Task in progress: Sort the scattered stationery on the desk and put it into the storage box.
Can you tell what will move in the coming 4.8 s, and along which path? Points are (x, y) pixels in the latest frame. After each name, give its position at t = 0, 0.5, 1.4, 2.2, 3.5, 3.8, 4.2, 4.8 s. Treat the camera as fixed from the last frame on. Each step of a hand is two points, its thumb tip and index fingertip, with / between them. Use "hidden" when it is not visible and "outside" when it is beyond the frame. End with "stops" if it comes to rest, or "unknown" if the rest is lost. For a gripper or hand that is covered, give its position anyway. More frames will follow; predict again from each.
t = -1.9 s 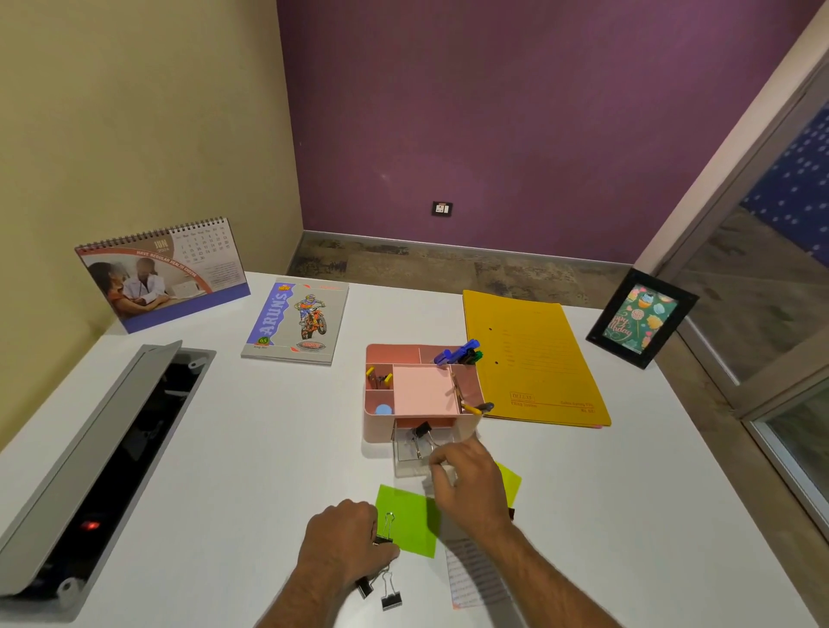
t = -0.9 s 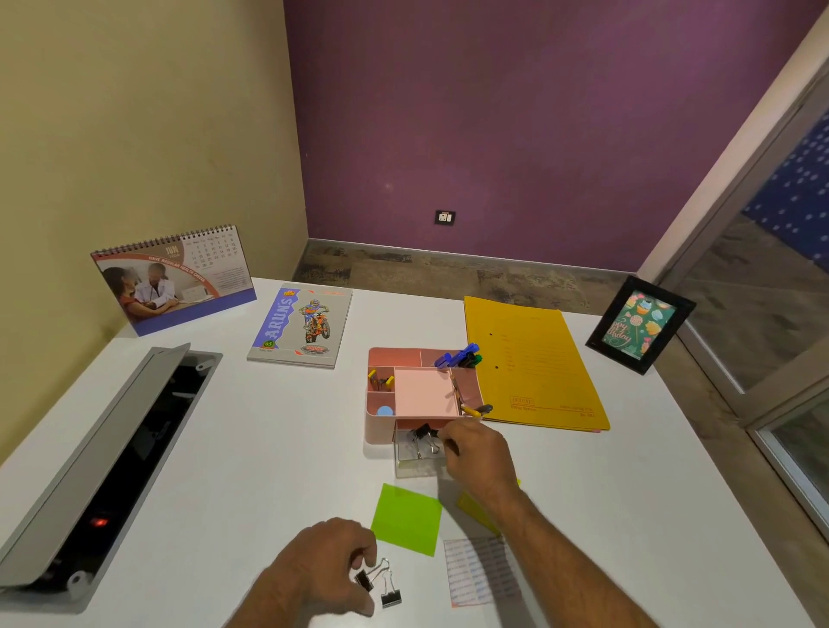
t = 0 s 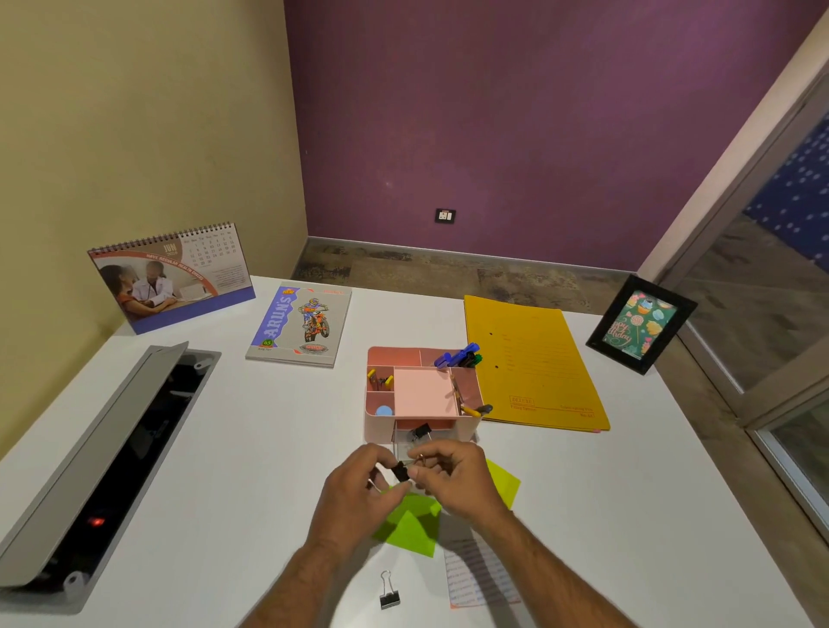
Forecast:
black binder clip: (402, 471) (444, 446) (433, 447) (433, 447) hidden hidden hidden hidden
black binder clip: (390, 598) (390, 598) (392, 572) (407, 514) (441, 445) (441, 445) (441, 445) hidden
black binder clip: hidden hidden hidden hidden (421, 622) (423, 582) (438, 498) (444, 456)
left hand: (410, 491)/(396, 469) (400, 602)/(385, 547) (406, 583)/(372, 556) (407, 524)/(406, 531) (425, 616)/(419, 599) (432, 585)/(430, 536) (444, 554)/(426, 505) (383, 590)/(346, 536)
right hand: (409, 474)/(408, 457) (453, 440)/(449, 437) (449, 459)/(443, 450) (415, 521)/(416, 509) (464, 474)/(453, 460) (451, 521)/(447, 513) (437, 504)/(439, 488) (447, 458)/(432, 448)

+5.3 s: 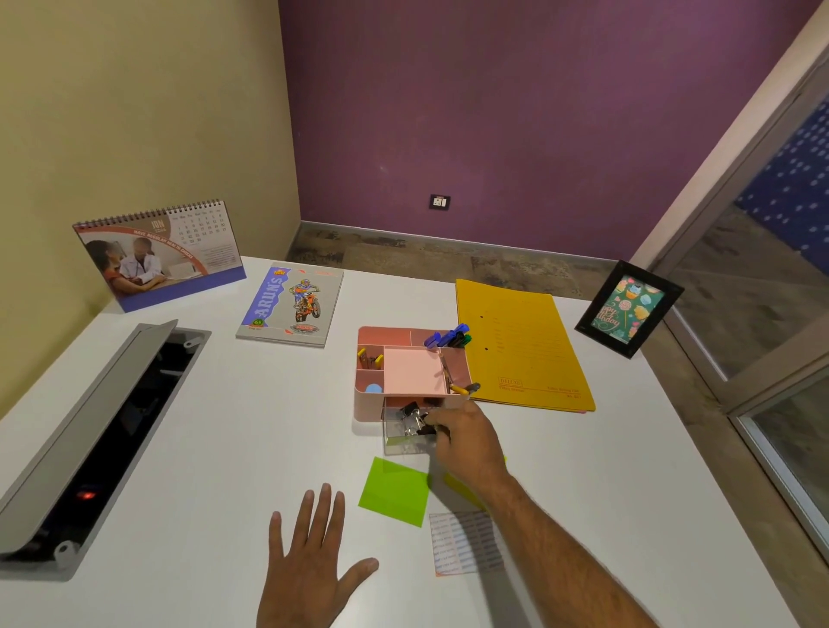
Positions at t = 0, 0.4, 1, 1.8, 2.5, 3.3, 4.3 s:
clear plastic drawer: (409, 430) (409, 430) (409, 430) (409, 430) (409, 430) (406, 418) (412, 408)
black binder clip: (490, 489) (490, 489) (487, 488) (423, 424) (429, 418) hidden hidden
right hand: (441, 429)/(427, 413) (504, 475)/(509, 474) (481, 489)/(495, 493) (426, 422)/(421, 414) (453, 428)/(439, 413) (422, 425)/(428, 416) (391, 508)/(404, 460)

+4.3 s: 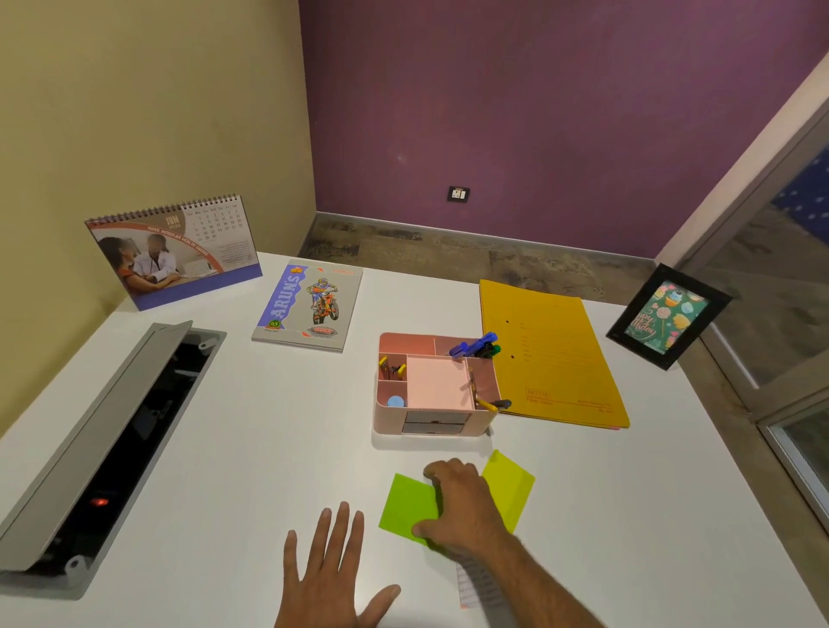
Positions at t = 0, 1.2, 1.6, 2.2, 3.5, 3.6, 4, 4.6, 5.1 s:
green sticky note pad: (412, 509) (401, 350) (414, 334) hidden (414, 349) stops
yellow sticky note pad: (505, 488) (499, 486) (500, 486) (483, 452) (416, 315) (419, 318) (415, 341) hidden hidden
sheet of small white labels: (482, 579) (482, 579) (482, 579) (482, 579) (470, 558) (470, 558) (472, 558) (444, 423) (418, 331)
left hand: (394, 583)/(356, 518) (380, 353)/(382, 343) (394, 331)/(400, 328) (436, 359)/(436, 363) (405, 314)/(408, 301) (405, 317)/(414, 305) (399, 348)/(409, 327) (437, 399)/(436, 388) (405, 310)/(407, 304)
right hand: (413, 532)/(427, 478) (489, 501)/(507, 458) (491, 507)/(516, 456) (497, 456)/(497, 439) (479, 556)/(473, 528) (478, 556)/(473, 525) (468, 549)/(469, 529) (461, 407)/(459, 399) (426, 508)/(437, 473)

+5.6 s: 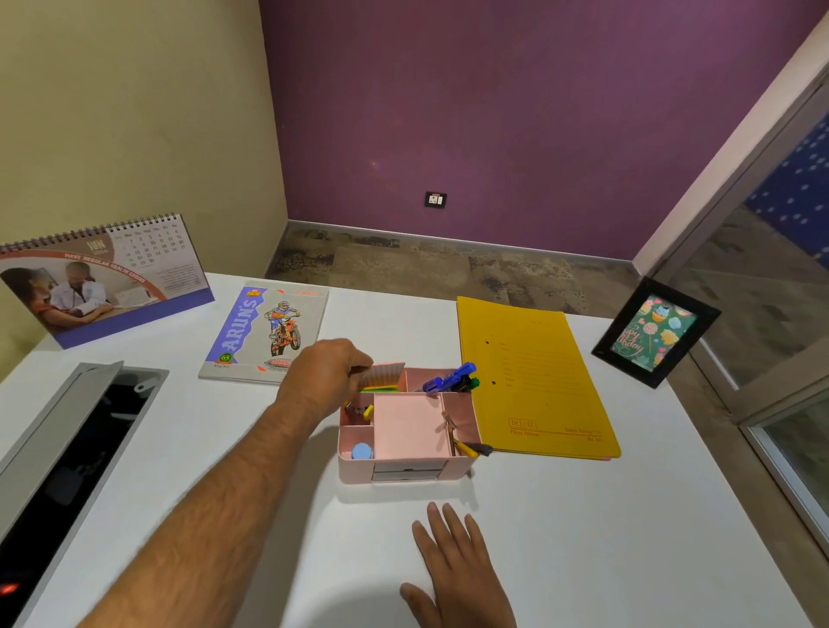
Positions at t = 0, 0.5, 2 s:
pink desk organizer: (408, 426) (408, 426) (392, 328)
clear plastic drawer: (408, 470) (408, 470) (389, 367)
green sticky note pad: (380, 390) (380, 390) (366, 299)
yellow sticky note pad: (380, 387) (380, 387) (367, 298)
left hand: (365, 372)/(368, 367) (355, 380)/(353, 348) (346, 337)/(349, 321)
right hand: (401, 584)/(417, 532) (400, 589)/(415, 531) (412, 377)/(437, 341)

